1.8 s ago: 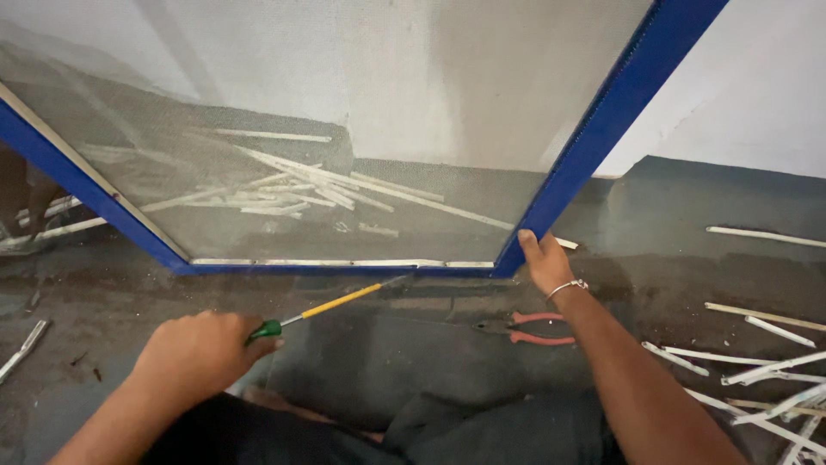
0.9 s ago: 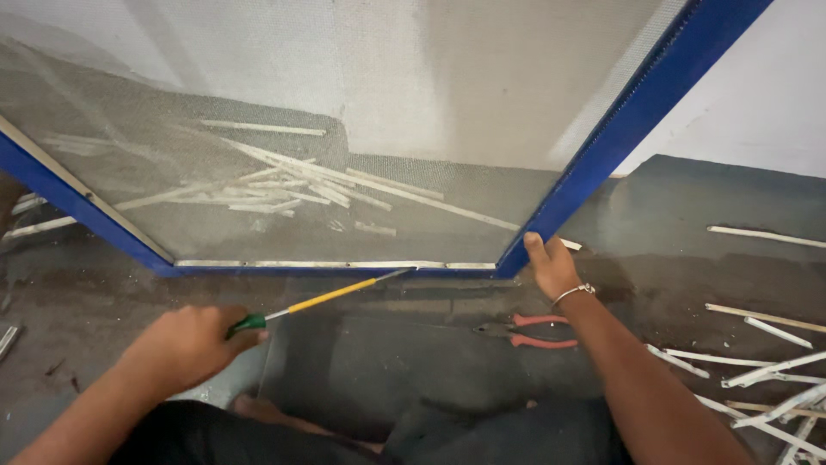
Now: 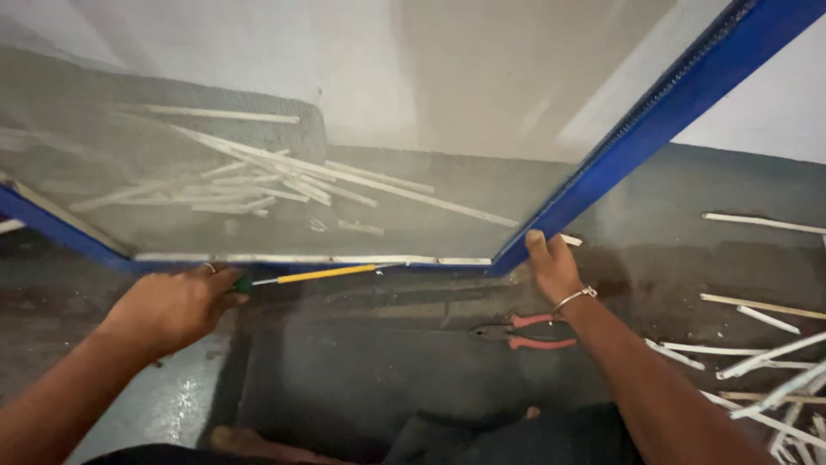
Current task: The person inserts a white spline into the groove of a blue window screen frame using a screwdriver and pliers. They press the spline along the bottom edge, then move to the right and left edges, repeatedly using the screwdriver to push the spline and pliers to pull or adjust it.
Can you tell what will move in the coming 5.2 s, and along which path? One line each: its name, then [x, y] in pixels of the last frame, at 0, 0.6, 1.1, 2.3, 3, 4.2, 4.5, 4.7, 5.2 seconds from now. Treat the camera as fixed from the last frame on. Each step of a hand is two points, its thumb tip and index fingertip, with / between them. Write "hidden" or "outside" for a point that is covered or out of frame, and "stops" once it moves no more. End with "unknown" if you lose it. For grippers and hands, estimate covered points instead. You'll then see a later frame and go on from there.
blue window screen frame: [348, 136] [338, 126] [343, 121] [325, 92] [347, 108] [355, 114] [349, 110] [346, 107] [331, 108]
green and yellow screwdriver: [290, 278] [295, 257] [284, 265] [296, 238] [309, 240] [300, 255] [307, 251] [324, 241] [298, 234]
left hand: [240, 301]/[237, 273] [242, 277]/[231, 254] [237, 285]/[235, 260] [252, 253]/[253, 234] [259, 252]/[259, 240] [260, 276]/[273, 256] [265, 271]/[277, 244] [294, 259]/[306, 240] [258, 240]/[267, 219]
right hand: [531, 232]/[529, 233] [524, 231]/[521, 224] [521, 227]/[519, 219] [505, 216]/[504, 210] [515, 226]/[518, 216] [518, 230]/[515, 225] [519, 226]/[519, 215] [517, 225]/[517, 216] [502, 225]/[501, 218]

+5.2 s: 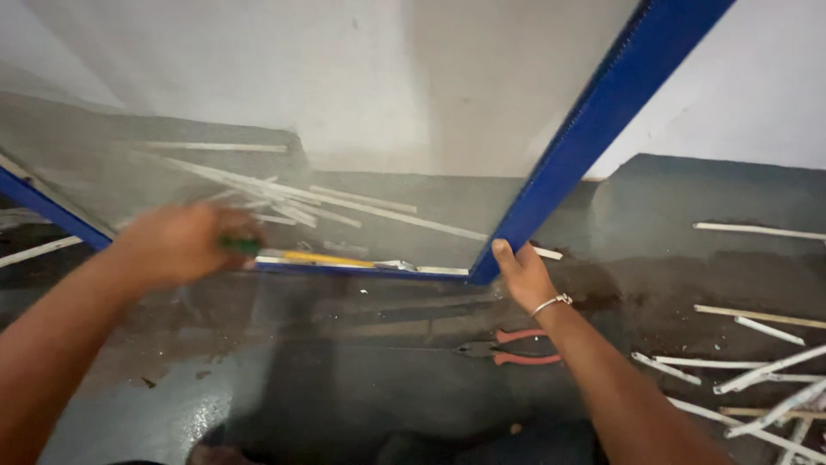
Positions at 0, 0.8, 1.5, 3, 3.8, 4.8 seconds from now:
blue window screen frame: [329, 136] [320, 114] [318, 128] [363, 137] [328, 132] [321, 145]
green and yellow screwdriver: [294, 256] [295, 266] [272, 258] [332, 265] [322, 265] [330, 274]
small bent white spline scrap: [405, 266] [405, 266] [405, 266] [459, 265] [499, 427] [499, 427]
left hand: [256, 262]/[265, 242] [258, 281]/[252, 259] [222, 265]/[220, 250] [289, 271]/[275, 243] [287, 288]/[261, 273] [306, 256]/[293, 257]
right hand: [497, 242]/[499, 235] [490, 230]/[497, 226] [475, 237]/[480, 231] [467, 273]/[470, 285] [502, 245]/[530, 229] [482, 247]/[508, 230]

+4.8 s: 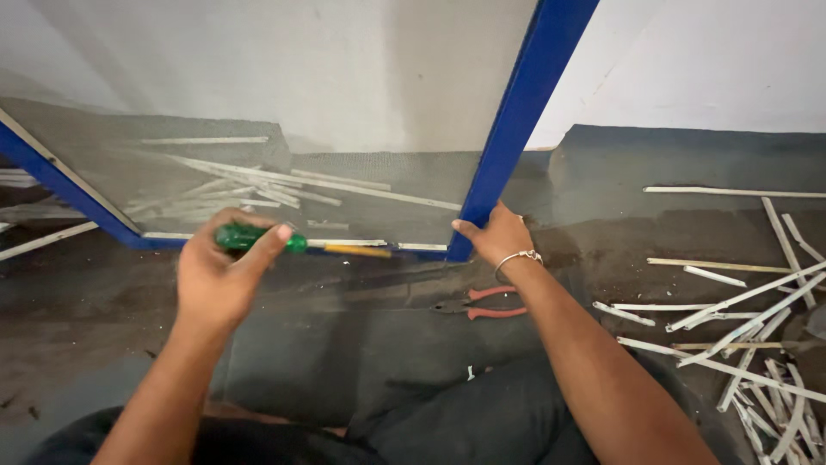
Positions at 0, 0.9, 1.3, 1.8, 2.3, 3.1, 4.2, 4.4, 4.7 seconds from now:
green and yellow screwdriver: [310, 247] [379, 223] [465, 183] [454, 174] [474, 169] [469, 171] [470, 172] [474, 206] [462, 301]
red-handled pliers: [478, 305] [478, 305] [473, 307] [581, 229] [713, 83] [615, 116] [523, 344] stops
left hand: [286, 230]/[274, 234] [417, 220]/[380, 205] [508, 192]/[479, 167] [491, 177]/[483, 195] [504, 174]/[484, 198] [495, 175]/[481, 195] [497, 173]/[481, 192] [506, 198]/[486, 191] [510, 337]/[483, 318]
right hand: [454, 225]/[478, 209] [455, 236]/[481, 218] [488, 325]/[488, 282] [573, 233]/[601, 221] [640, 127]/[651, 91] [567, 161]/[571, 122] [505, 206]/[495, 202] [481, 184]/[472, 178] [480, 183]/[478, 177]

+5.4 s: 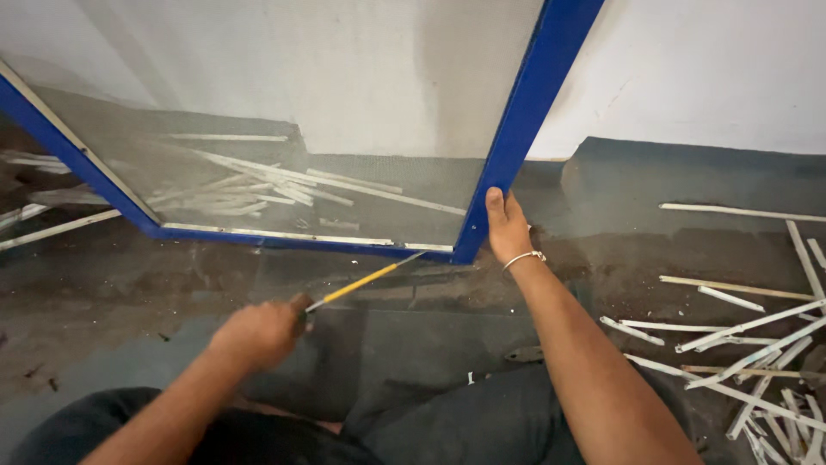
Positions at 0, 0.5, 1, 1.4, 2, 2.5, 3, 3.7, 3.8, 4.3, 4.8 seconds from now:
blue window screen frame: [297, 123] [315, 125] [313, 129] [305, 112] [298, 121] [297, 123] [288, 116] [286, 119] [291, 121] [322, 131] [322, 131]
green and yellow screwdriver: [329, 298] [337, 303] [340, 291] [302, 252] [368, 301] [392, 331] [362, 332] [289, 303] [295, 310] [313, 331] [302, 340]
red-handled pliers: [527, 354] [527, 354] [527, 354] [527, 354] [527, 354] [527, 354] [527, 354] [527, 354] [527, 354] [582, 326] [480, 333]
left hand: [304, 327]/[304, 306] [319, 335]/[309, 312] [320, 299]/[307, 324] [282, 265]/[276, 297] [340, 318]/[331, 320] [376, 349]/[368, 357] [345, 338]/[327, 354] [279, 317]/[265, 331] [279, 323]/[265, 330] [312, 339]/[300, 322] [354, 333]/[340, 313]
right hand: [493, 191]/[492, 185] [500, 198]/[501, 195] [500, 198]/[498, 192] [496, 191]/[494, 188] [491, 188]/[487, 183] [493, 188]/[491, 186] [490, 184]/[491, 177] [488, 185]/[488, 181] [478, 199]/[485, 196] [544, 355]/[557, 340] [469, 309]/[490, 305]

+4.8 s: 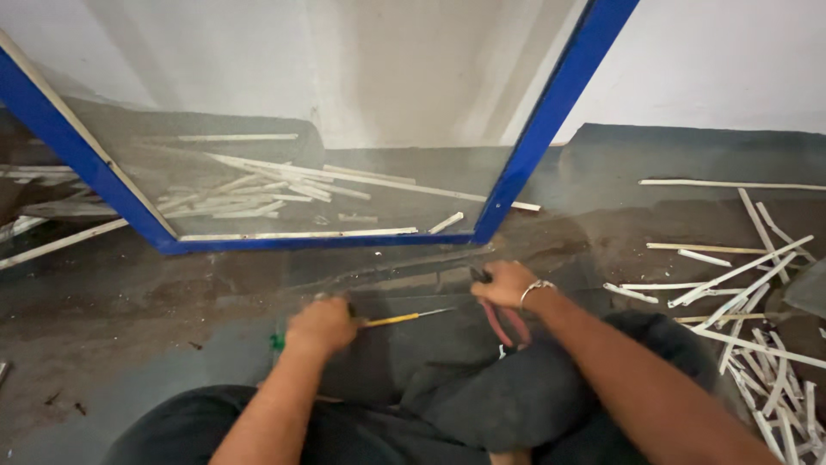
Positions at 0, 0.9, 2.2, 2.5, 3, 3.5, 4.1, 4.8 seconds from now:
red-handled pliers: [498, 307] [440, 287] [443, 272] [443, 272] [446, 265] [432, 274] [522, 274] [428, 288]
short straight white spline piece: [445, 223] [445, 223] [445, 223] [449, 225] [452, 225] [439, 232] [563, 241] [418, 245]
left hand: [369, 324]/[350, 307] [421, 302]/[416, 320] [441, 320]/[437, 308] [449, 346]/[446, 320] [388, 289]/[364, 237] [397, 297]/[372, 237] [398, 287]/[368, 235] [405, 240]/[422, 253]
right hand: [473, 289]/[490, 284] [437, 300]/[439, 305] [426, 286]/[436, 296] [422, 303]/[455, 283] [436, 302]/[459, 288] [435, 300]/[419, 293] [500, 281]/[500, 276] [452, 323]/[427, 302]

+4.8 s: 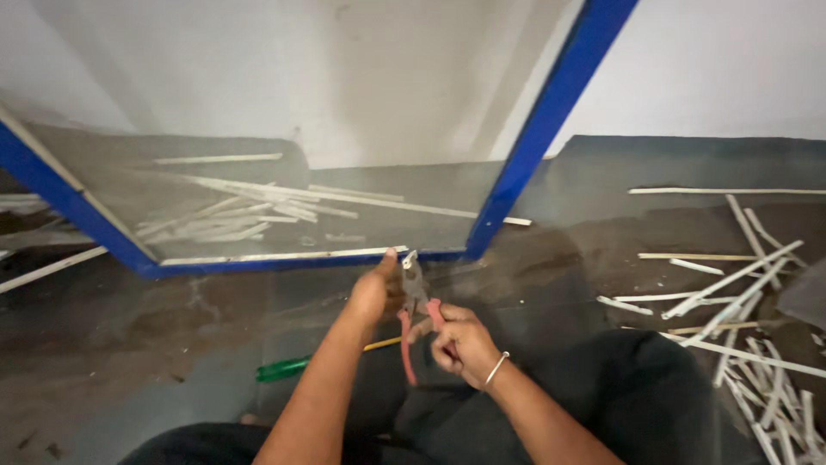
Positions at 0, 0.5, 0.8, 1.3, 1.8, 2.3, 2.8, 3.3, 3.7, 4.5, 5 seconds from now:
blue window screen frame: [310, 129] [310, 129] [310, 129] [310, 129] [415, 139] [454, 127] stops
green and yellow screwdriver: [366, 347] [366, 347] [366, 347] [366, 347] [366, 347] [366, 347] [392, 322] [428, 371] [418, 264] [383, 199] [373, 192]
red-handled pliers: [417, 307] [398, 314] [373, 314] [413, 311] [415, 301] [515, 238] [478, 229] [503, 239] [532, 281] [516, 291] [527, 294]
short straight white spline piece: [408, 260] [369, 252] [298, 246] [135, 328] stops
left hand: [395, 254]/[412, 266] [364, 239]/[379, 242] [268, 238]/[285, 236] [118, 259]/[20, 252] [232, 233]/[193, 206] [280, 340]/[258, 318] [321, 317]/[306, 304] [318, 205]/[315, 229] [384, 176]/[372, 209] [408, 179]/[392, 207] [429, 172]/[408, 199]
right hand: [444, 338]/[418, 317] [429, 337]/[398, 315] [404, 342]/[377, 323] [413, 316]/[412, 325] [418, 316]/[412, 304] [529, 261]/[508, 227] [469, 250]/[479, 220] [494, 263]/[502, 230] [513, 296]/[517, 271] [507, 309]/[513, 293] [522, 312]/[529, 297]

